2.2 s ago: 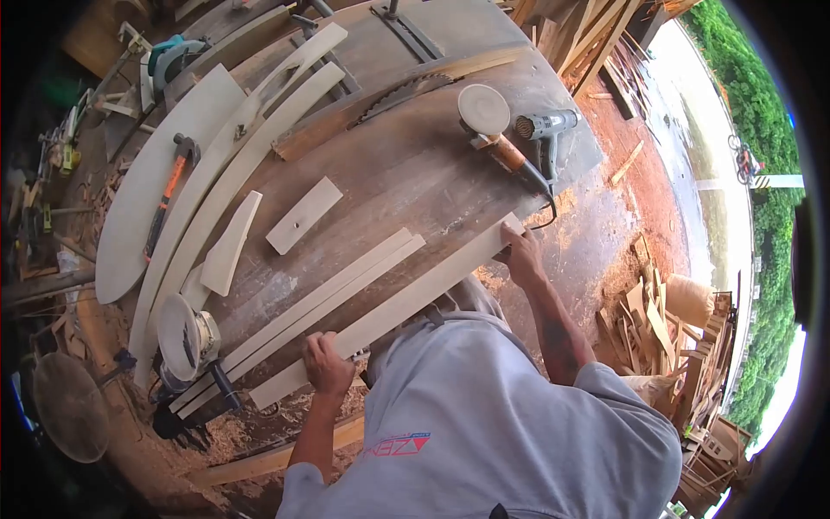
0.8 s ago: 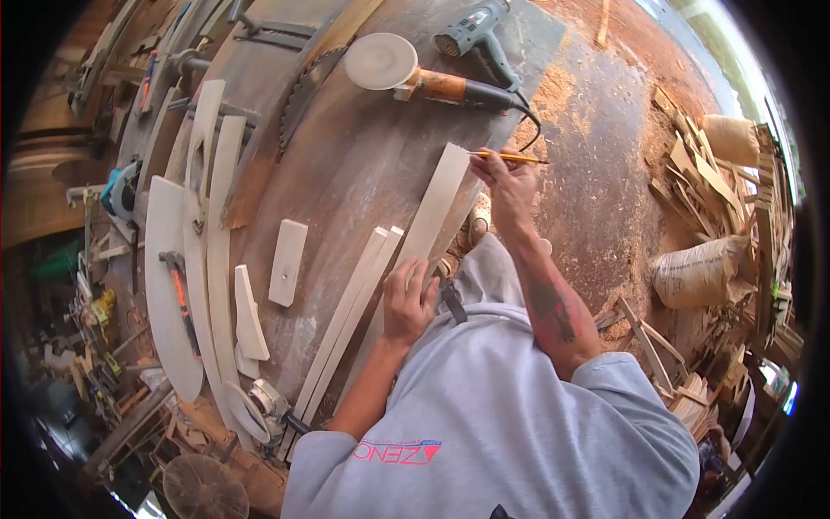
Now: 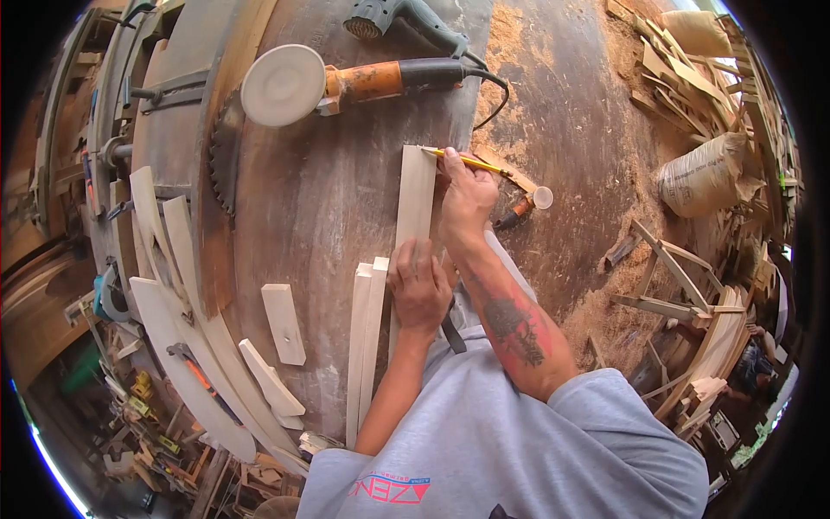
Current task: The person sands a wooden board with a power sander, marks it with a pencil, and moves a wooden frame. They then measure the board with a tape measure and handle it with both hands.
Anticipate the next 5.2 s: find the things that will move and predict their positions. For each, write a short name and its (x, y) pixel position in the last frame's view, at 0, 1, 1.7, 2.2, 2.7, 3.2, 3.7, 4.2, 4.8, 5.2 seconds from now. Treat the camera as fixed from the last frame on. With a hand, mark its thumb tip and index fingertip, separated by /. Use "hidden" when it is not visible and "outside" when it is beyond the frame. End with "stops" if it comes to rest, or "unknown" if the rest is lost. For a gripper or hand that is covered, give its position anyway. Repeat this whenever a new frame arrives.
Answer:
yellow pencil: (467, 161) (468, 160) (468, 157) (466, 158) (471, 155) (470, 165) (468, 175) (470, 168) (469, 151) (467, 187)
right hand: (453, 147)/(454, 150) (455, 145)/(460, 149) (453, 144)/(465, 146) (454, 146)/(466, 148) (453, 143)/(465, 145) (452, 152)/(462, 155) (451, 163)/(456, 164) (453, 157)/(460, 159) (452, 139)/(457, 142) (450, 176)/(455, 177)

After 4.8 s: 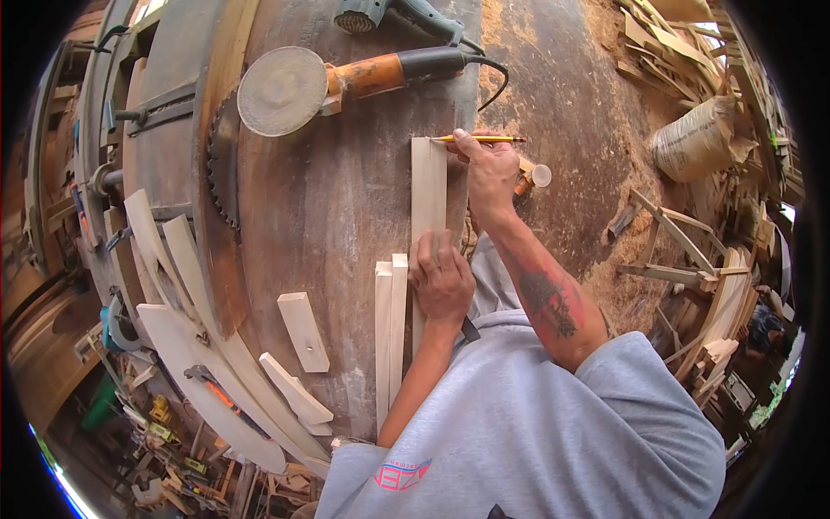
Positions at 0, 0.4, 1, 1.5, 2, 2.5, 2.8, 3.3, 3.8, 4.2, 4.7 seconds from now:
long pale wooden board: (427, 241) (428, 242) (427, 243) (428, 248) (429, 251) (428, 255) stops
yellow pencil: (477, 139) (478, 175) (477, 175) (477, 189) (477, 202) (475, 231) (475, 224) (473, 245) (477, 182) (480, 136) (479, 155)
left hand: (452, 250)/(445, 230) (453, 250)/(444, 231) (454, 249)/(445, 229) (457, 251)/(428, 229) (455, 252)/(424, 231) (444, 267)/(415, 242) (442, 273)/(413, 244) stops
right hand: (459, 127)/(464, 131) (461, 165)/(465, 166) (460, 168)/(467, 167) (460, 181)/(468, 179) (460, 195)/(467, 194) (456, 226)/(464, 223) (459, 218)/(466, 216) (455, 242)/(463, 239) (459, 174)/(463, 175) (459, 126)/(466, 128) (460, 146)/(466, 148)

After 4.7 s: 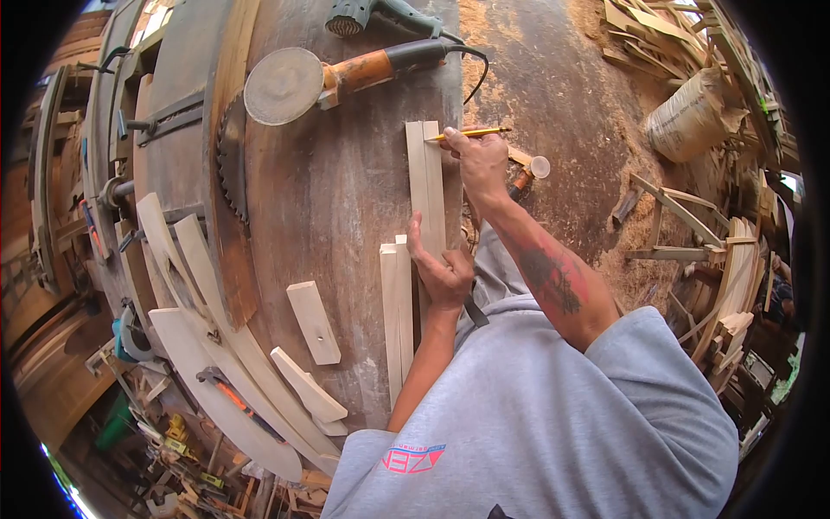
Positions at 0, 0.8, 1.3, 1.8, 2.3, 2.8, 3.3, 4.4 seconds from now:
long pale wooden board: (431, 234) (430, 236) (430, 246) (437, 277) (477, 273) (541, 361) (558, 365) (526, 369)
yellow pencil: (468, 134) (472, 222) (540, 170) (547, 96) outside outside hidden hidden
left hand: (446, 251)/(414, 216) (444, 250)/(413, 219) (460, 277)/(448, 259) (449, 272)/(417, 269) (487, 285)/(454, 283) (550, 334)/(533, 363) (569, 343)/(561, 363) (544, 351)/(533, 369)
right hand: (449, 126)/(455, 129) (455, 220)/(464, 219) (538, 155)/(526, 161) (537, 90)/(529, 94) outside outside unknown

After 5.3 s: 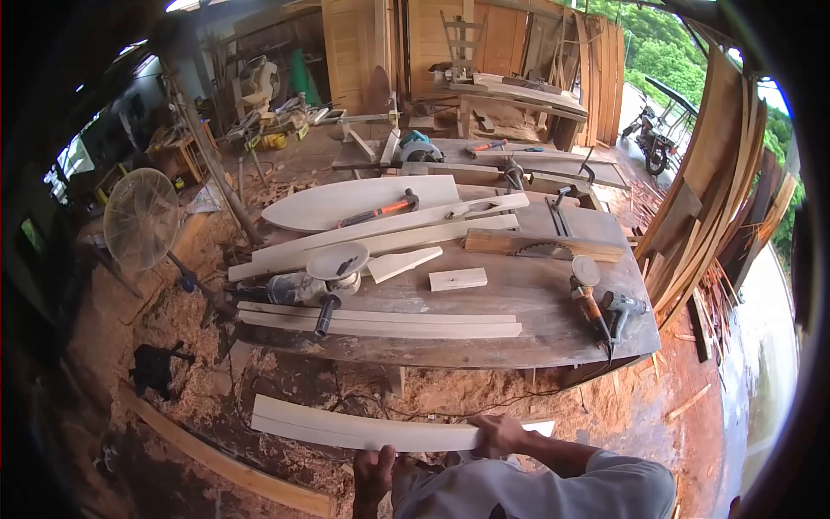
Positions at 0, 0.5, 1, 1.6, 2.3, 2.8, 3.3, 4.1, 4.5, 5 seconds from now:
long pale wooden board: (402, 435) (380, 462) (419, 442) (598, 367) (703, 417) (708, 403) (706, 420) (721, 378) (738, 323) (747, 264)
left hand: (389, 442)/(391, 450) (241, 446)/(247, 438) (314, 406)/(326, 399) (574, 358)/(570, 361) (686, 397)/(677, 399) (710, 348)/(704, 346) (680, 356)/(673, 357) (710, 307)/(706, 310) (715, 285)/(713, 288) (719, 250)/(716, 253)
right hand: (474, 450)/(471, 420) (439, 472)/(436, 443) (471, 474)/(481, 445) (620, 424)/(630, 409) (684, 451)/(689, 450) (717, 403)/(718, 405) (708, 432)/(708, 432) (727, 393)/(726, 398) (739, 345)/(738, 348) (747, 265)/(747, 269)

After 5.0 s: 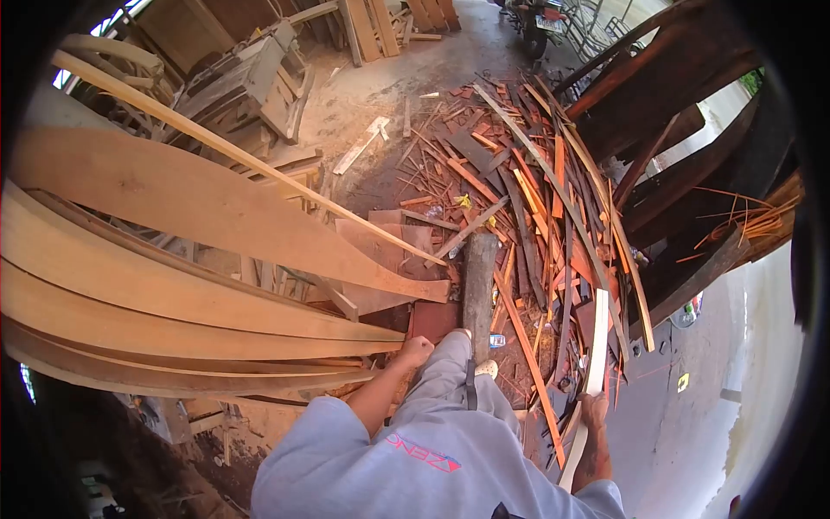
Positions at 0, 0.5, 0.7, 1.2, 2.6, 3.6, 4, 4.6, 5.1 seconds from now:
long pale wooden board: (594, 383) (597, 273) (646, 290) (531, 161) (279, 82) (235, 104) (234, 109) (237, 109) (213, 106)
left hand: (432, 342)/(429, 343) (428, 219)/(425, 209) (443, 189)/(439, 193) (399, 171)/(398, 178) (336, 116)/(341, 119) (277, 142)/(280, 145) (229, 108)/(231, 112) (214, 121)/(217, 125) (183, 150)/(185, 153)
right hand: (583, 391)/(587, 396) (601, 302)/(607, 299) (652, 329)/(656, 323) (530, 163)/(535, 162) (272, 65)/(272, 62) (244, 84)/(241, 81) (240, 86)/(238, 81) (235, 88)/(234, 83) (187, 127)/(186, 123)

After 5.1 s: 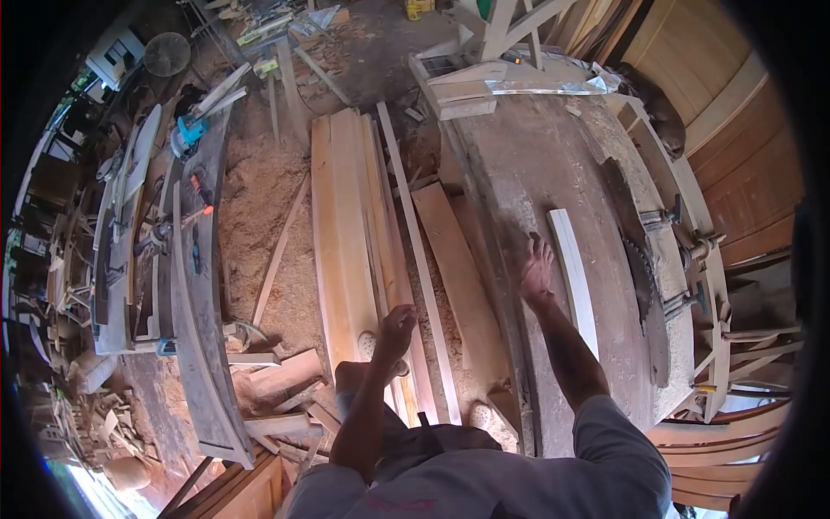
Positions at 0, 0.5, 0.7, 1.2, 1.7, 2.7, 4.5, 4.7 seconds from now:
ladder-like wooden frame: (508, 29) (508, 29) (508, 29) (508, 29) (508, 29) outside hidden outside
left hand: (414, 311)/(413, 305) (359, 192)/(362, 194) (380, 195)/(383, 199) (332, 149)/(337, 154) outside outside unknown
right hand: (509, 250)/(526, 230) (503, 224)/(525, 203) (502, 228)/(527, 208) (496, 219)/(526, 207) (496, 224)/(528, 216) outside unknown

